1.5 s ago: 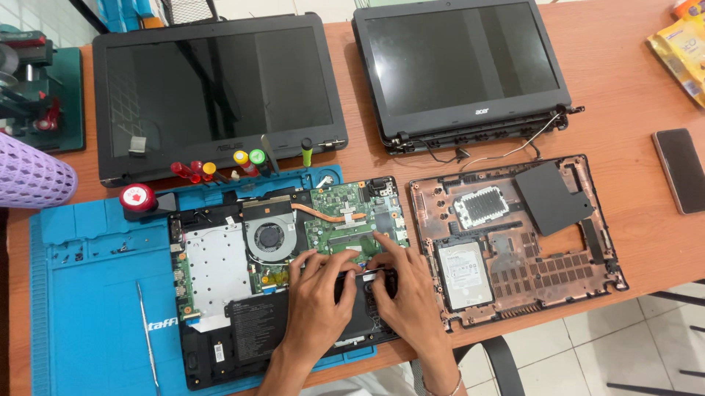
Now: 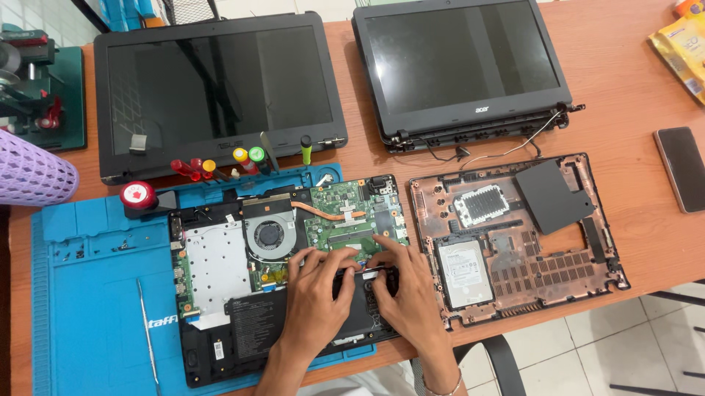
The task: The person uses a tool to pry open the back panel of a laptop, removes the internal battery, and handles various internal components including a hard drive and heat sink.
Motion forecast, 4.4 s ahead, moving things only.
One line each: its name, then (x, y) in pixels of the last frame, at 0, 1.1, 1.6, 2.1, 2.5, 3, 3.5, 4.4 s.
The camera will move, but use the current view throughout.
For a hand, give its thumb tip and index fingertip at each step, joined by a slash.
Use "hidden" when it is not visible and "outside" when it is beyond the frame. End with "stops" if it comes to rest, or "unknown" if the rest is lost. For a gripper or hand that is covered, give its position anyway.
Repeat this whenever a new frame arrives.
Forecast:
left hand: (352, 271)/(354, 254) (299, 282)/(299, 264) (269, 367)/(238, 293) (270, 366)/(244, 295) (272, 361)/(244, 297) (249, 335)/(229, 299) (231, 322)/(217, 311) (236, 315)/(222, 296)
right hand: (381, 272)/(378, 235) (388, 290)/(390, 244) (391, 338)/(387, 257) (393, 339)/(380, 260) (401, 314)/(409, 250) (406, 302)/(411, 274) (406, 283)/(407, 264) (418, 283)/(414, 259)

